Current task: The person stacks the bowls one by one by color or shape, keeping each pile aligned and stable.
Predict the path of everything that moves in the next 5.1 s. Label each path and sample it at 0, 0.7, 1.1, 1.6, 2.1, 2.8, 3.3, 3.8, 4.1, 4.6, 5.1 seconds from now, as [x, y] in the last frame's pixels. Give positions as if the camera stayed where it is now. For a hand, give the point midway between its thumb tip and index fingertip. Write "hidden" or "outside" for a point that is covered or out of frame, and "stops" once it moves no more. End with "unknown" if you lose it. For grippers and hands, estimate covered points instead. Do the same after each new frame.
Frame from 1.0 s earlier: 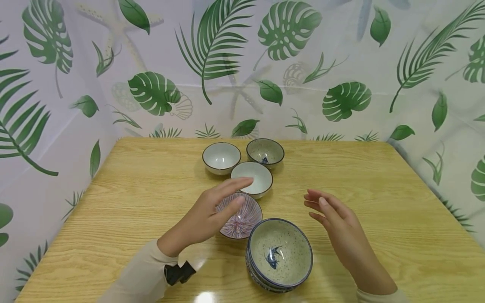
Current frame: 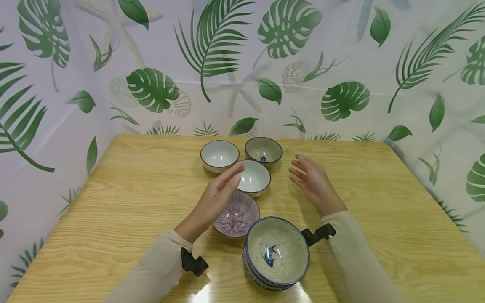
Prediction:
speckled green bowl with blue fish: [264, 151] [264, 151] [264, 151] [264, 151] [264, 151] [264, 150] [267, 152] [275, 151] [279, 149] [283, 146] [271, 159]
right hand: [302, 156] [291, 159] [287, 161] [281, 161] [279, 159] [279, 159] [281, 161] [289, 160] [292, 157] [299, 153] [293, 166]

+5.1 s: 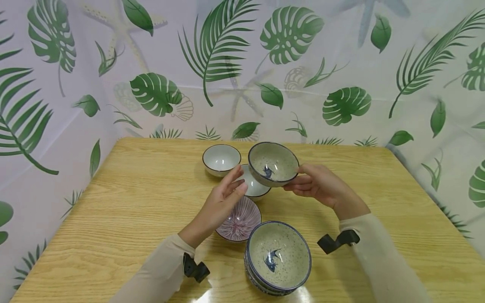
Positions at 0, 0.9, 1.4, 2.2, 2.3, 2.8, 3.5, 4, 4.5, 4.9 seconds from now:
speckled green bowl with blue fish: [274, 164] [263, 177] [265, 178] [271, 183] [272, 183] [276, 189] [285, 208] [289, 224] [290, 237] [287, 246]
left hand: [251, 172] [252, 175] [253, 177] [258, 181] [258, 181] [260, 187] [269, 205] [272, 216] [274, 227] [272, 236]
right hand: [294, 170] [286, 180] [289, 174] [291, 184] [292, 185] [298, 190] [305, 206] [309, 219] [310, 232] [308, 241]

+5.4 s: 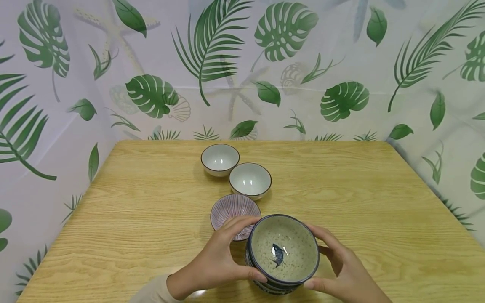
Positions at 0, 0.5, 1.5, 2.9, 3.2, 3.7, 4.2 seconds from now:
left hand: [270, 239] [269, 239] [268, 239] [250, 192] [237, 169] stops
right hand: [305, 243] [304, 242] [304, 242] [323, 221] [324, 211] [318, 191] [299, 173]

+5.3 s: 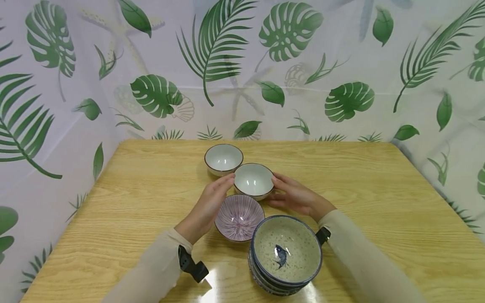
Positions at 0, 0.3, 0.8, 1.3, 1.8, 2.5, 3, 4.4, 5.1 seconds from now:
white bowl with brown rim: [254, 182] [254, 181] [253, 181] [259, 177] [264, 169] [260, 173] [263, 174] [272, 181] [282, 193]
right hand: [276, 174] [274, 176] [274, 176] [279, 174] [284, 164] [282, 163] [286, 160] [292, 176] [302, 184]

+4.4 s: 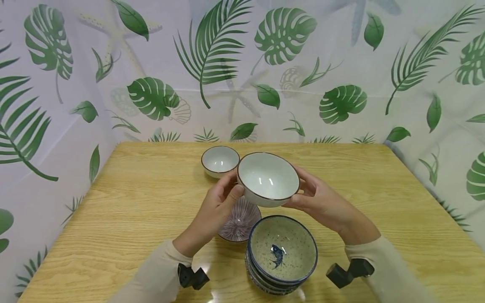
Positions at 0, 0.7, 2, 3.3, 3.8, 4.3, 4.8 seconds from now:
white bowl with brown rim: [268, 179] [277, 190] [293, 226] [286, 240] [284, 242] stops
left hand: [252, 173] [258, 182] [276, 212] [271, 227] stops
right hand: [288, 176] [297, 184] [312, 213] [303, 230] [302, 233] stops

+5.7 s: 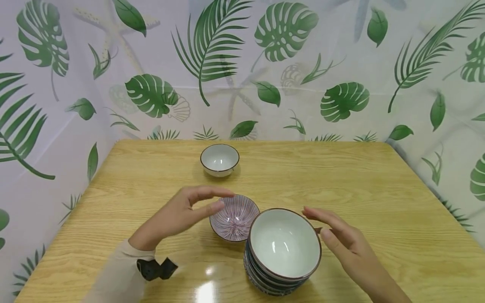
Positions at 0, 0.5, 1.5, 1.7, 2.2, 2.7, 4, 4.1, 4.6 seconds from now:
white bowl with brown rim: [220, 160] [220, 160] [220, 160] [220, 160] [220, 161] [219, 161] [251, 164] [254, 167] [267, 178]
left hand: [237, 196] [200, 153] [212, 161] [213, 162] [216, 163] [215, 163] [240, 163] [242, 165] [253, 171]
right hand: [314, 211] [316, 201] [300, 180] [300, 182] [301, 185] [301, 188] [297, 186] [296, 185] [292, 180]

